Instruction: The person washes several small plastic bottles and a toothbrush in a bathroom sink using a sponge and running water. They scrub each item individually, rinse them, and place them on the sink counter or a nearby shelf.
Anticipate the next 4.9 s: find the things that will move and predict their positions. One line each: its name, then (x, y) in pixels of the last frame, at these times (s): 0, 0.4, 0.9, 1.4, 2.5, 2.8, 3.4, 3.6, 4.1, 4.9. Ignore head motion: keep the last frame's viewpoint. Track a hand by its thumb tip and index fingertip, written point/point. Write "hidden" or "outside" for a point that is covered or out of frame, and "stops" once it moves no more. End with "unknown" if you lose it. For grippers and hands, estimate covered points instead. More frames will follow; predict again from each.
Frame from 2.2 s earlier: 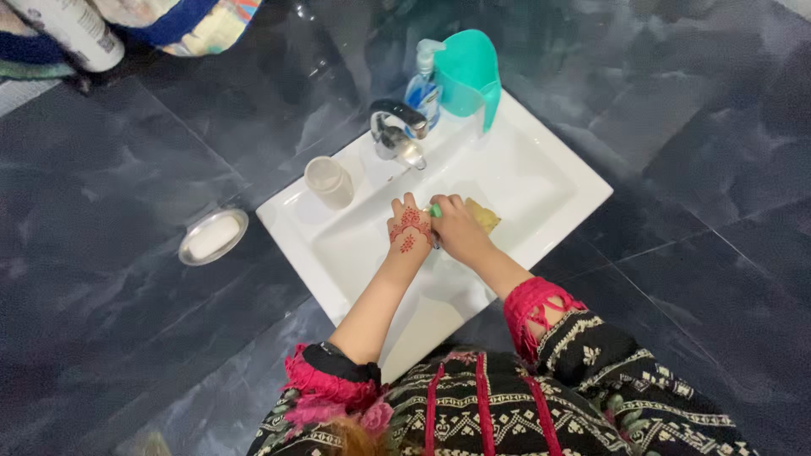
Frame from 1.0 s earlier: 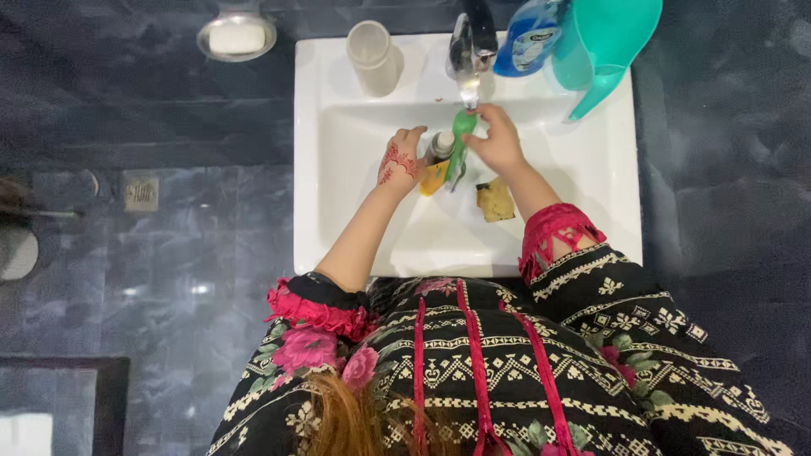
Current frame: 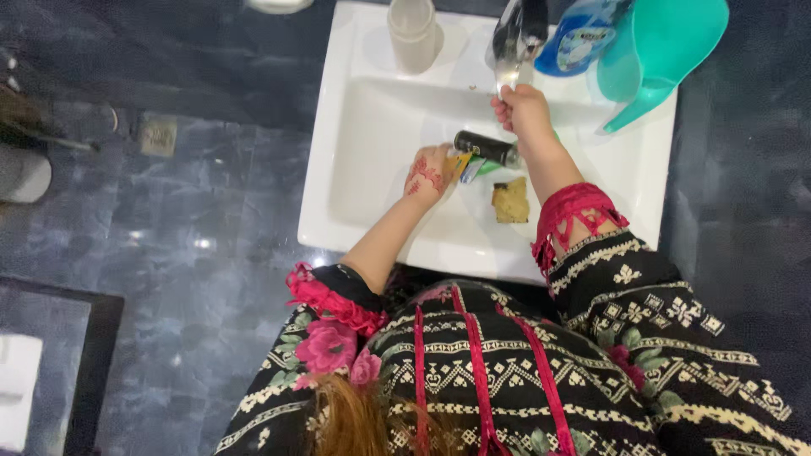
yellow tube: (461, 163) (453, 177) (471, 165) (439, 188) stops
yellow scrub sponge: (511, 200) (511, 200) (507, 203) (503, 171) (486, 158) (481, 153) (483, 160) (484, 151) (514, 152) (512, 176)
translucent white plastic cup: (413, 33) (413, 33) (413, 33) (402, 39) (438, 142) (436, 134) (431, 140) (442, 143) (417, 44) (414, 50)
left hand: (451, 172)/(449, 148) (448, 173)/(449, 171) (456, 169)/(468, 162) (438, 60)/(366, 14) (445, 151)/(473, 123) (459, 158)/(477, 118) (447, 137)/(463, 110) (445, 147)/(466, 108) (445, 73)/(410, 11) (471, 164)/(474, 149)
right hand: (503, 88)/(500, 102) (503, 94)/(503, 112) (499, 214)/(508, 196) (491, 173)/(501, 171) (472, 168)/(471, 166) (458, 164)/(456, 155) (472, 141)/(471, 131) (475, 137)/(472, 131) (514, 151)/(512, 123) (506, 171)/(511, 156)

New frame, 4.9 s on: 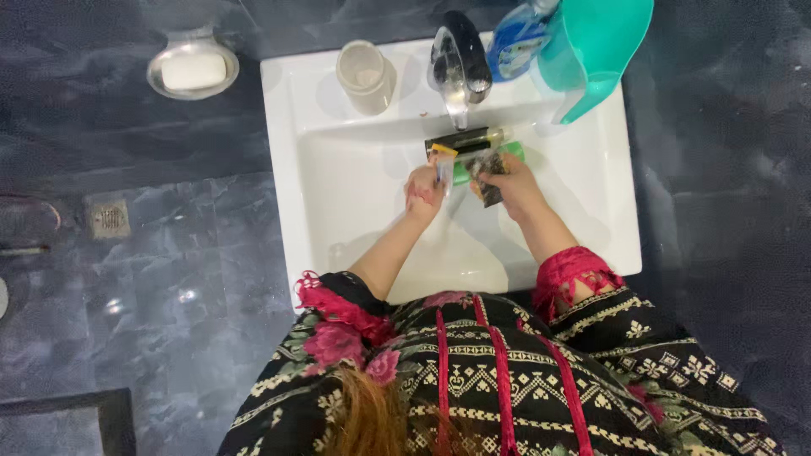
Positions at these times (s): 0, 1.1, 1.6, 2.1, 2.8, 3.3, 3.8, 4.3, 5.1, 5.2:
yellow tube: (444, 153) (444, 153) (444, 153) (444, 153) (444, 153) (434, 188) (415, 165) (415, 164) (427, 201) (430, 202)
white toothpaste tube: (444, 174) (441, 168) (437, 155) (431, 143) (459, 185) stops
yellow scrub sponge: (489, 177) (443, 152) (446, 132) (442, 190) (474, 186) (484, 191) (421, 181) (419, 173) (420, 164) (420, 163)
left hand: (447, 174)/(446, 159) (432, 163)/(442, 162) (440, 153)/(446, 159) (425, 136)/(421, 132) (417, 158)/(417, 161) (443, 177)/(439, 169) (391, 137)/(416, 144) (385, 129)/(432, 136) (392, 139)/(436, 137) (401, 145)/(432, 141)
right hand: (483, 174)/(484, 159) (444, 169)/(433, 147) (451, 127)/(454, 116) (444, 162)/(431, 167) (470, 177)/(464, 172) (485, 170)/(484, 171) (413, 176)/(415, 163) (407, 173)/(407, 149) (410, 150)/(419, 150) (415, 136)/(420, 138)

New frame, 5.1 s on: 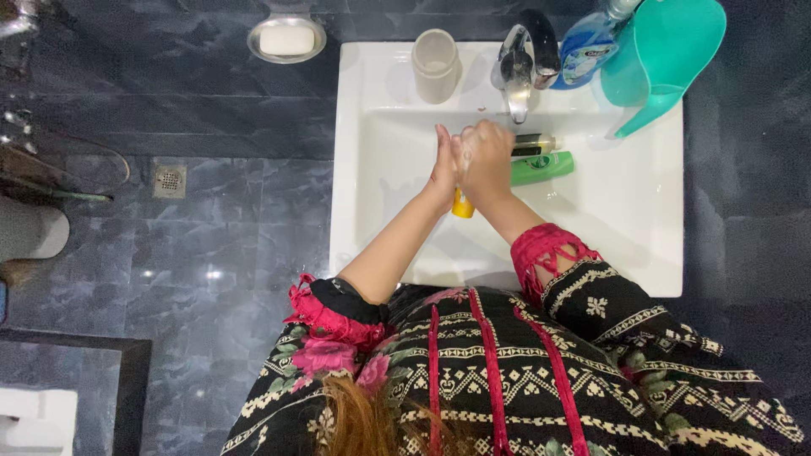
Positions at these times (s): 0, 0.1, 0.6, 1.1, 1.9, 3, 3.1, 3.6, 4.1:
yellow tube: (463, 196) (464, 197) (460, 158) (460, 146) (423, 153) (547, 182) (597, 180) (721, 179) (670, 175)
yellow scrub sponge: (461, 158) (461, 157) (463, 152) (477, 154) (464, 144) (552, 186) (571, 196) (660, 186) (613, 187)
left hand: (436, 129)/(480, 132) (444, 136)/(475, 136) (456, 126)/(466, 123) (460, 116)/(466, 122) (437, 133)/(445, 132) (535, 154)/(549, 163) (568, 153)/(585, 167) (625, 135)/(645, 143) (593, 145)/(599, 142)
right hand: (453, 143)/(462, 143) (460, 129)/(465, 131) (468, 127)/(485, 107) (470, 145)/(482, 136) (466, 138)/(466, 144) (552, 189)/(547, 186) (566, 197)/(575, 184) (657, 188)/(670, 167) (617, 189)/(646, 168)

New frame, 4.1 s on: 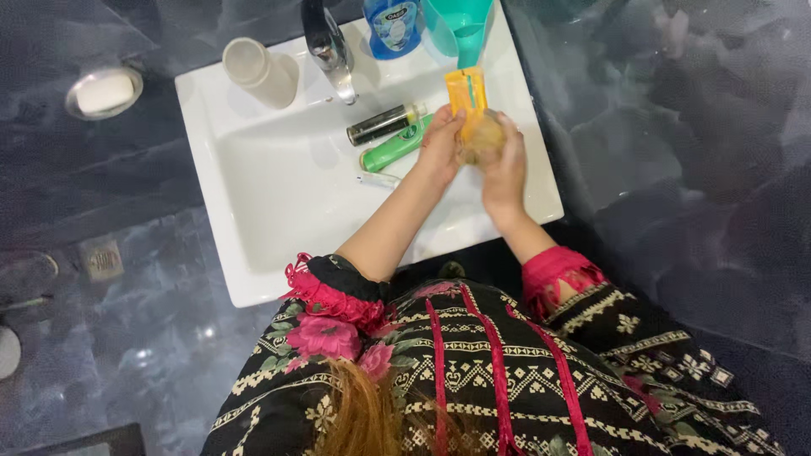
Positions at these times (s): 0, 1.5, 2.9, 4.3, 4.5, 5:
green shampoo bottle: (395, 146) (424, 136) (440, 139) (445, 150) (442, 152) (437, 146)
yellow tube: (468, 105) (362, 165) stops
yellow scrub sponge: (482, 139) (471, 128) hidden (469, 143) (467, 139) (460, 130)
left hand: (462, 109)/(468, 105) (436, 156)/(434, 131) (458, 160)/(453, 132) (454, 136)/(422, 117) (449, 132)/(443, 129) (416, 110)/(449, 109)
right hand: (485, 140)/(502, 116) (478, 133)/(474, 109) (446, 124)/(443, 118) (452, 141)/(457, 136) (461, 123)/(474, 136) (431, 144)/(433, 104)

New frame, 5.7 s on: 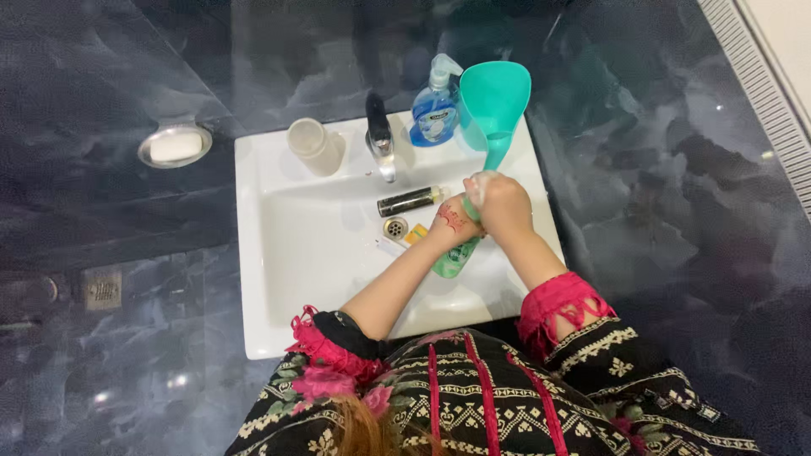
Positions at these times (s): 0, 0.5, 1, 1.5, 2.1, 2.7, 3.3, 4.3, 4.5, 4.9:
green shampoo bottle: (463, 234) (478, 219) (476, 198) (474, 194) (465, 198) (497, 185) (510, 174) (503, 190) (503, 196) (483, 193)
yellow scrub sponge: (474, 190) (508, 185) (486, 207) (494, 199) hidden hidden hidden (476, 216) (475, 221) (472, 228)
left hand: (488, 233)/(485, 216) (490, 217)/(486, 197) (472, 192)/(473, 170) (492, 205)/(470, 172) (485, 211)/(471, 178) (486, 204)/(473, 170) (484, 194)/(470, 163) (487, 200)/(469, 167) (488, 204)/(470, 165) (472, 195)/(459, 166)
right hand: (467, 184)/(476, 188) (525, 158)/(511, 176) (482, 196)/(475, 193) (472, 197)/(486, 176) (456, 209)/(474, 179) (466, 205)/(481, 168) (470, 203)/(483, 169) (461, 219)/(477, 196) (459, 223)/(473, 207) (452, 208)/(467, 180)

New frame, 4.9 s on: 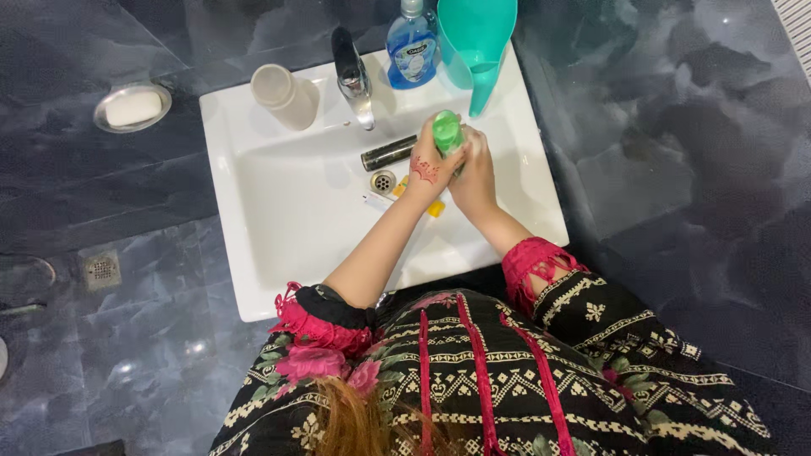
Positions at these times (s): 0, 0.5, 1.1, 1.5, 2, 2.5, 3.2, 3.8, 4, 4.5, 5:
green shampoo bottle: (447, 138) (445, 157) (445, 194) (437, 201) stops
dark bottle with white cap: (393, 152) (393, 152) (393, 152) (409, 144) (409, 154) (439, 153) (434, 159) (440, 161) (443, 164) (443, 134) (442, 179)
yellow scrub sponge: (467, 182) (465, 190) (468, 185) (469, 190) (481, 183) (466, 155) (466, 159) (474, 151) (468, 152) (459, 149) (469, 158)
left hand: (463, 146)/(448, 114) (461, 164)/(453, 129) (431, 170)/(419, 154) (414, 175)/(412, 158) (414, 167)/(417, 149) (452, 173)/(452, 144) (463, 178)/(454, 149) (462, 178)/(465, 135) (466, 179)/(466, 150) (470, 145)/(455, 129) (476, 184)/(476, 160)
right hand: (442, 161)/(457, 129) (451, 197)/(460, 194) (460, 196)/(463, 175) (466, 197)/(465, 196) (480, 190)/(489, 174) (467, 150)/(460, 125) (454, 165)/(452, 143) (467, 147)/(463, 144) (464, 148)/(461, 142) (455, 146)/(477, 109) (471, 132)/(466, 123)

